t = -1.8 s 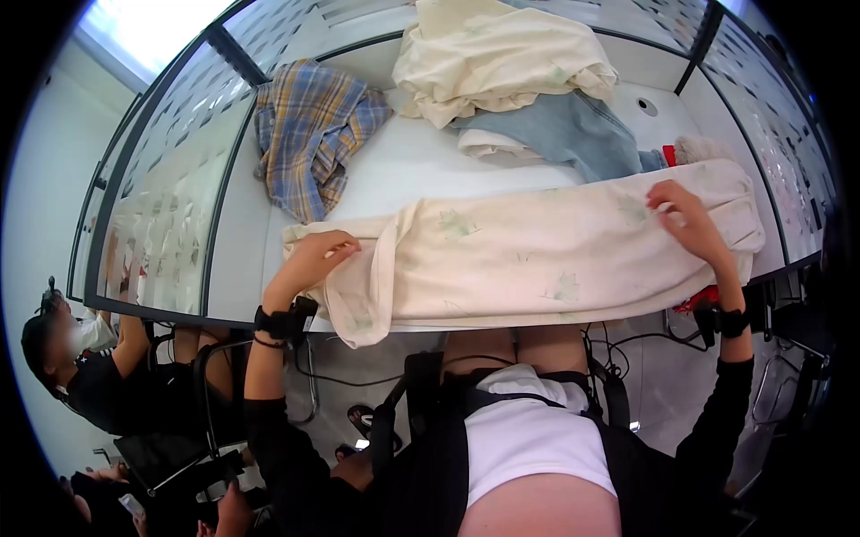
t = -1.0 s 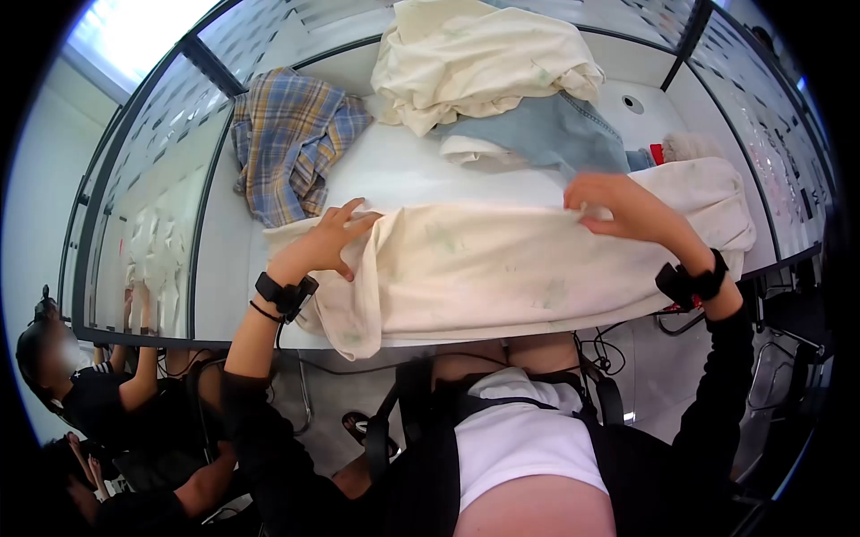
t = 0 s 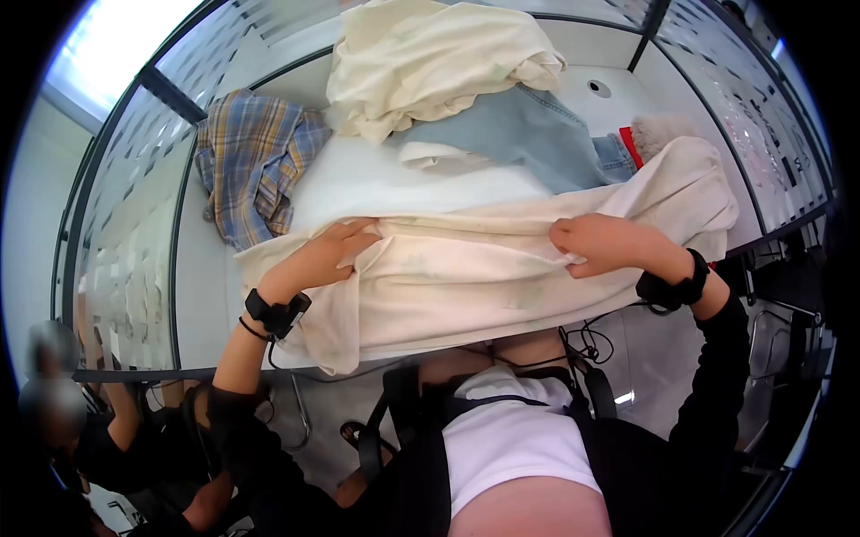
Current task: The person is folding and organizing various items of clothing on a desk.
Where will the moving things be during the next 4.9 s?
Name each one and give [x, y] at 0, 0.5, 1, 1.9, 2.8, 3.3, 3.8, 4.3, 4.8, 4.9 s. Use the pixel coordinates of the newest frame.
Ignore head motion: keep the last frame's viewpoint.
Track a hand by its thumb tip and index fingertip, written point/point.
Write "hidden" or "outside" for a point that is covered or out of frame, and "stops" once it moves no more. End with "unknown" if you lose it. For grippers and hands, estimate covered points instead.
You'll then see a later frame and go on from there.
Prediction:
cream floral pajama pants: [497, 268] [496, 267] [477, 267] [450, 273] [483, 267] [487, 270] [491, 272] [535, 263] [545, 253] [546, 253]
left hand: [350, 269]/[376, 240] [348, 302]/[348, 253] [342, 382]/[329, 308] [241, 272]/[239, 282] [243, 308]/[244, 303] [248, 267]/[246, 244] [232, 253]/[224, 239] [255, 272]/[256, 267] [228, 265]/[234, 268] [226, 264]/[231, 268]
right hand: [574, 269]/[568, 250] [586, 201]/[585, 187] [578, 210]/[575, 203] [557, 189]/[558, 175] [616, 167]/[627, 160] [561, 290]/[561, 285] [582, 326]/[591, 313] [719, 179]/[724, 177] [719, 185]/[716, 192] [718, 189]/[717, 195]

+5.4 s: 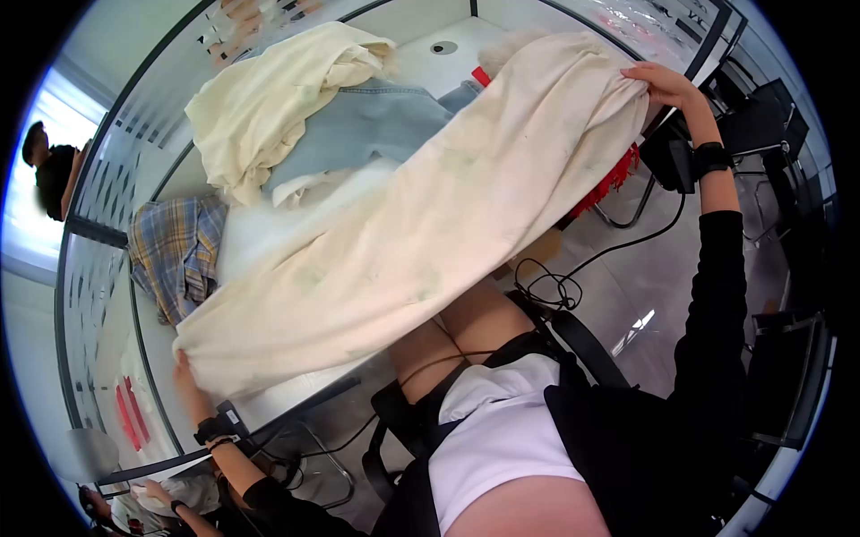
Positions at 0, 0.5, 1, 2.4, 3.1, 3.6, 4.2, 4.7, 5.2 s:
cream floral pajama pants: [417, 239] [414, 258] [407, 256] [387, 250] [376, 257] [368, 266] [325, 289] [299, 339] [280, 322]
left hand: [180, 349]/[195, 351] [200, 366]/[198, 360] [228, 334]/[221, 324] [195, 333]/[188, 331] [193, 338]/[189, 337] [209, 343]/[186, 328] [217, 362]/[219, 354] [181, 367]/[211, 359] [170, 330]/[179, 323]
right hand: [622, 70]/[615, 74] [628, 78]/[623, 70] [599, 58]/[595, 71] [602, 33]/[608, 27] [612, 26]/[617, 15] outside [169, 286]/[146, 265] [195, 362]/[181, 339] [362, 284]/[318, 234]

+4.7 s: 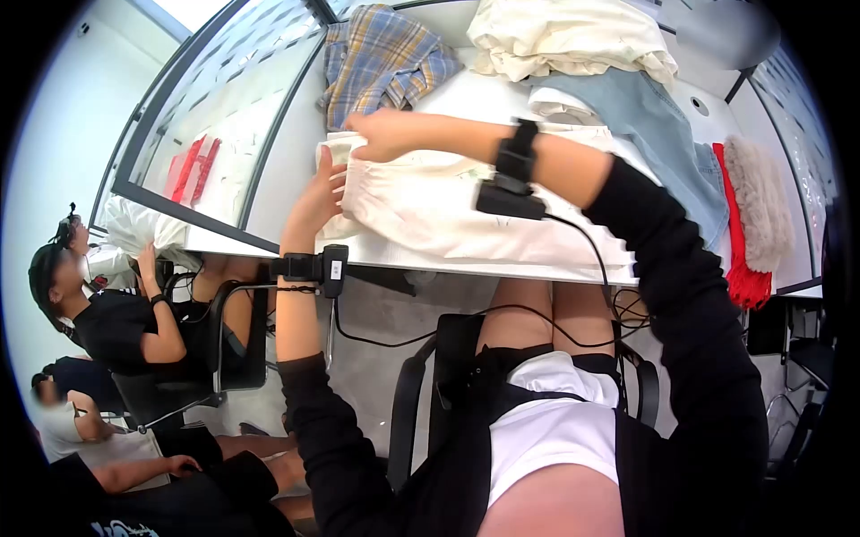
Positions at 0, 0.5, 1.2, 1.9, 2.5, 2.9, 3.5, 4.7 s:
cream floral pajama pants: [477, 215] [493, 187] [465, 189] [534, 204] [553, 189] [447, 207] [448, 199] [668, 153]
left hand: [331, 149]/[357, 168] [377, 104]/[381, 109] [334, 166]/[316, 167] [566, 193]/[551, 149] [527, 147]/[523, 139] [357, 154]/[370, 154] [425, 211]/[436, 174] [622, 99]/[601, 78]
right hand: [359, 155]/[356, 126] [606, 215]/[601, 152] [581, 176]/[585, 176] [647, 188]/[645, 184] [621, 144]/[611, 146] [376, 185]/[388, 176] [480, 226]/[455, 189] [732, 192]/[721, 161]

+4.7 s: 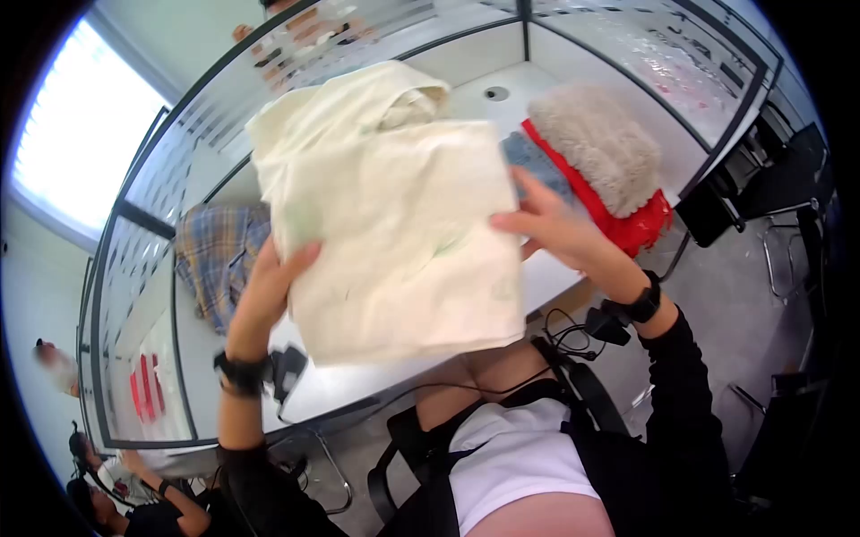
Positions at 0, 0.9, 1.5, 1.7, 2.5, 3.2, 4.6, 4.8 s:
cream floral pajama pants: [400, 242] [607, 134] [603, 126] stops
cream floral pajama top: [343, 107] [343, 107] [343, 107] [343, 107] [343, 107] [343, 107] [316, 191] [309, 184]
left hand: [319, 245]/[316, 218] [573, 84]/[548, 75] [432, 159]/[433, 143] [408, 204]/[409, 184] [286, 226]/[295, 219] [250, 250]/[234, 245] [239, 208]/[232, 204] [296, 191]/[284, 166]
right hand: [490, 220]/[486, 177] [658, 151]/[659, 152] [635, 150]/[646, 118] [584, 191]/[593, 131] [446, 191]/[440, 140] [400, 198]/[394, 200] [401, 216]/[399, 220] [403, 217]/[400, 222]

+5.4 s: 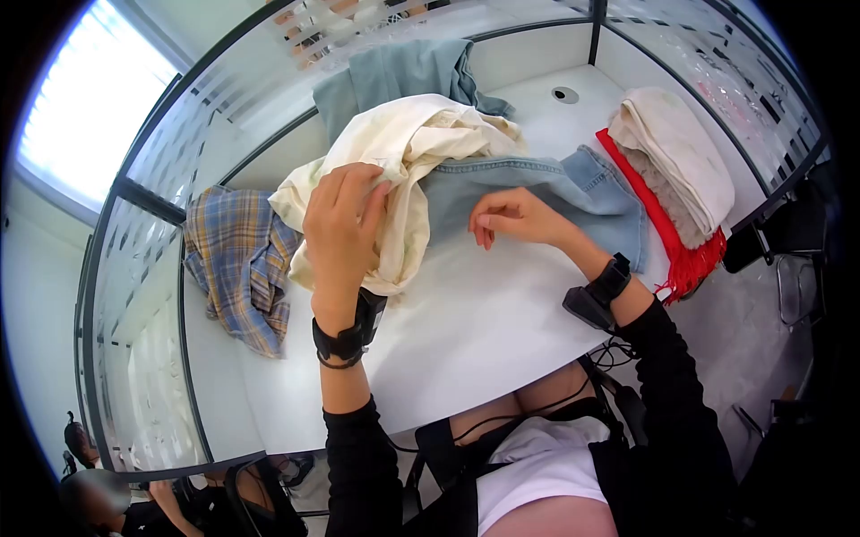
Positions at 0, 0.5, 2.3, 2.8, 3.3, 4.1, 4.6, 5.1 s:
cream floral pajama top: [396, 175] [388, 186] hidden hidden hidden [450, 271] [476, 342] [491, 330]
light blue jeans: [497, 181] [497, 181] [497, 181] [497, 181] [497, 181] [497, 181] [497, 181] [419, 137]
left hand: [385, 188]/[378, 174] [281, 185]/[273, 182] unknown
right hand: [481, 220]/[474, 229] [504, 134]/[495, 119] unknown

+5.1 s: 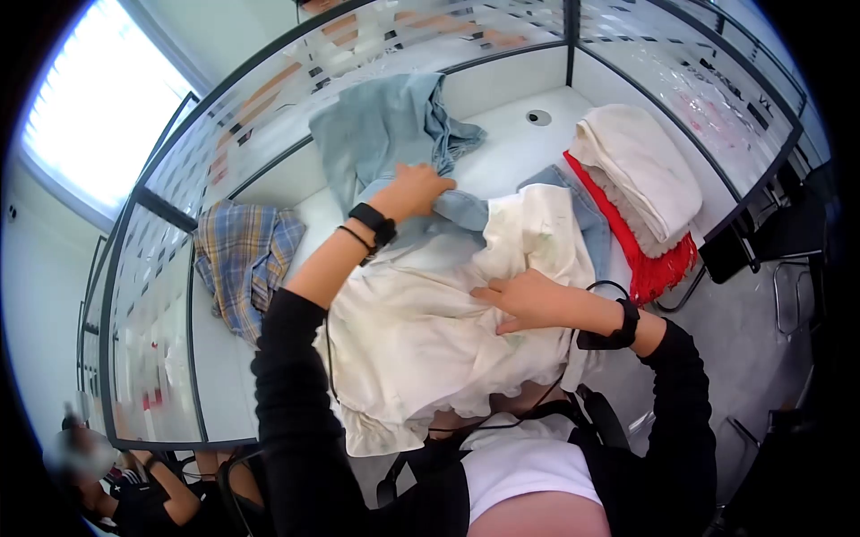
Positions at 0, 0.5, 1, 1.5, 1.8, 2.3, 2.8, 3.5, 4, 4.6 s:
cream floral pajama top: [450, 329] [438, 339] [435, 338] [437, 332] [433, 333] [432, 336] [433, 335] [435, 335] [431, 334] [428, 337]
light blue jeans: [403, 161] [252, 143] [260, 250] [269, 241] [254, 239] [263, 250] [266, 246] [265, 241] [235, 261] [241, 275]
left hand: [421, 205]/[452, 178] [68, 116]/[82, 80] [198, 211]/[203, 181] [385, 235]/[405, 208] [315, 224]/[340, 217] [318, 243]/[342, 229] [330, 250]/[352, 245] [329, 249]/[338, 246] [196, 253]/[196, 251] [216, 291]/[213, 269]

